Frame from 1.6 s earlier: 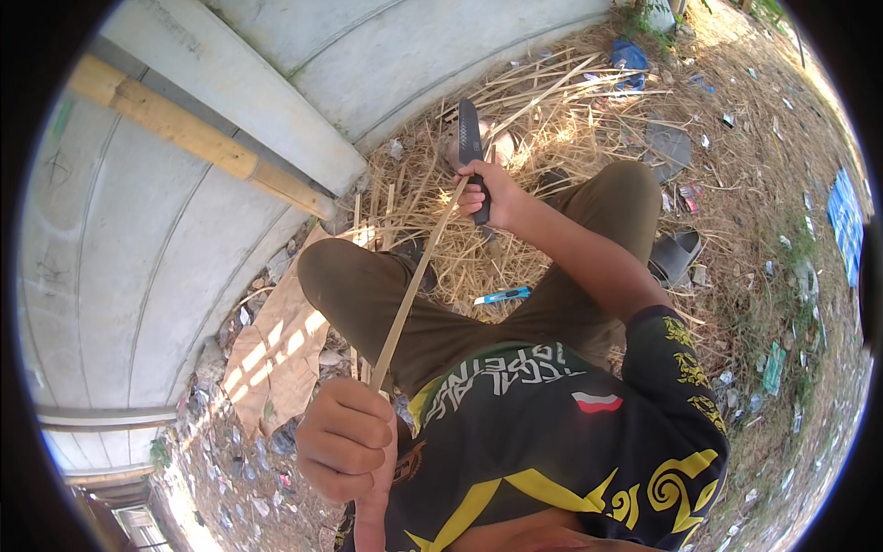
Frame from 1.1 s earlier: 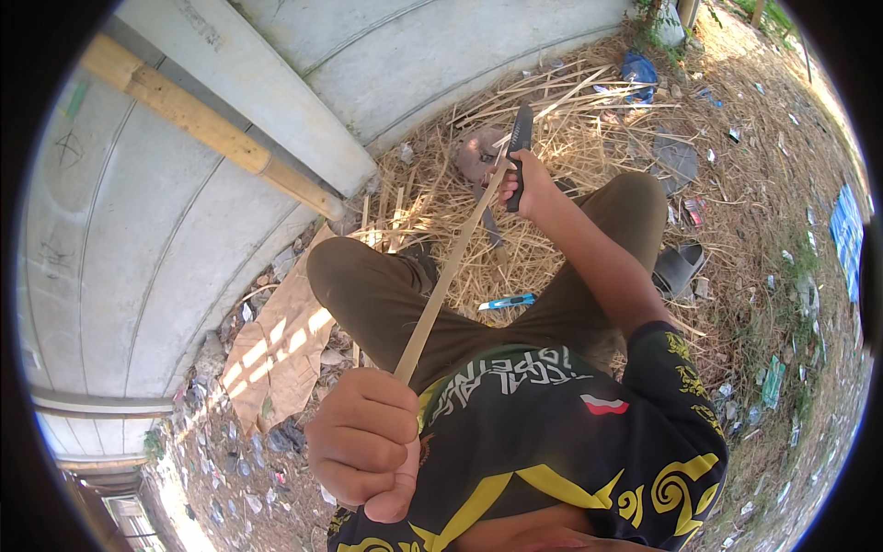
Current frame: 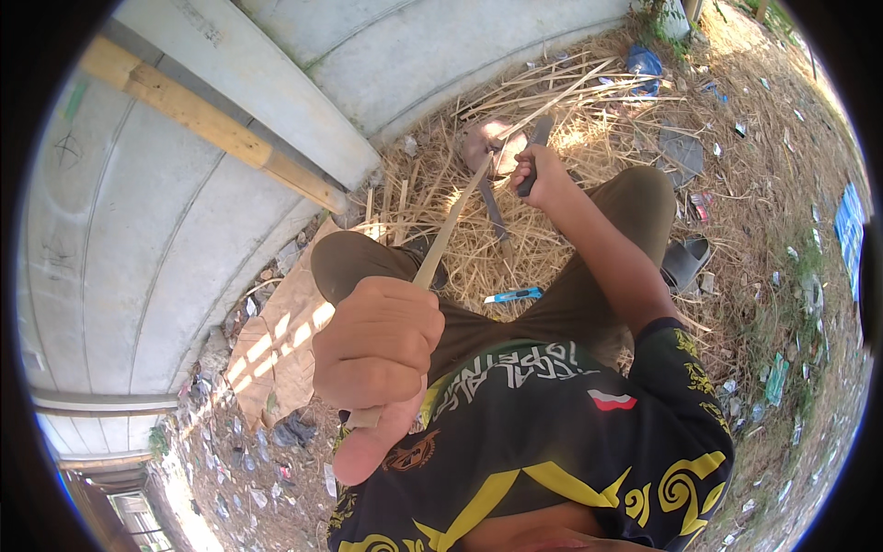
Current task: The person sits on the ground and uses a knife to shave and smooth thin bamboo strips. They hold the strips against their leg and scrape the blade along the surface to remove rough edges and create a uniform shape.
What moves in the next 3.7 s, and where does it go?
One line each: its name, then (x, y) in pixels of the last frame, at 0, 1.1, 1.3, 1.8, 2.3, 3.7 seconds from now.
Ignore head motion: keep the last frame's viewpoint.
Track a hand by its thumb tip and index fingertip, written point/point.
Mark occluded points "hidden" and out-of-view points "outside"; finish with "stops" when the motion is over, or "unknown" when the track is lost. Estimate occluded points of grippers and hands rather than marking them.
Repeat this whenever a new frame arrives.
long thin bamboo strip: (450, 225) (382, 62) (395, 63) (399, 65) (407, 67) (382, 82)
large black knife: (535, 149) (467, 107) (612, 29) (672, 89) (673, 156) (469, 153)
left hand: (348, 485)/(409, 374) outside outside outside outside outside
right hand: (518, 151)/(521, 155) (469, 139)/(478, 150) (557, 64)/(557, 83) (612, 92)/(604, 114) (608, 120)/(597, 138) (503, 152)/(500, 175)

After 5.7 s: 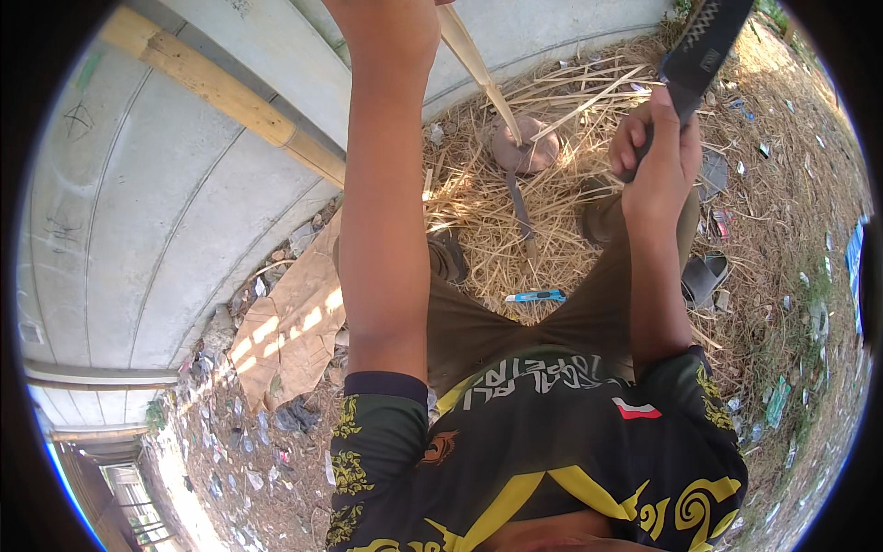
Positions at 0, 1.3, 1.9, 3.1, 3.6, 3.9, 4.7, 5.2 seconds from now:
long thin bamboo strip: (469, 58) (469, 67) (490, 71) (490, 48) (456, 70) (460, 82) (335, 188) (246, 163)
large black knife: (686, 80) (564, 139) (527, 137) (529, 121) (503, 129) (456, 106) (519, 176) (534, 171)
right hand: (647, 117)/(638, 136) (585, 163)/(596, 184) (529, 151)/(538, 162) (523, 128)/(534, 151) (505, 157)/(513, 176) (477, 161)/(483, 169) (517, 195)/(524, 198) (522, 184)/(519, 204)

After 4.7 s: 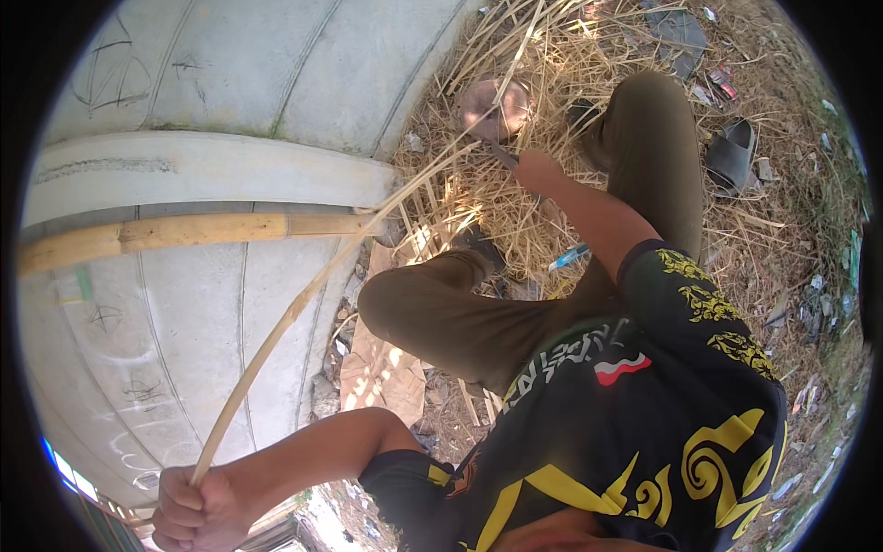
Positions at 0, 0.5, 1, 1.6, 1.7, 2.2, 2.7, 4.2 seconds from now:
long thin bamboo strip: (317, 283) (251, 290) (301, 243) (338, 246) (342, 248) (294, 226) hidden (245, 211)
large black knife: (497, 149) (508, 136) (530, 137) (528, 140) (526, 138) (387, 153) (513, 55) (440, 88)
left hand: outside/(189, 537) outside (213, 517)/(217, 484) (229, 455)/(248, 409) (223, 447)/(248, 400) (136, 324)/(189, 334) unknown
right hand: (505, 169)/(514, 167) (504, 155)/(512, 175) (513, 160)/(526, 171) (515, 154)/(524, 168) (514, 153)/(521, 167) (414, 174)/(437, 201) (481, 90)/(466, 133) (430, 122)/(446, 126)

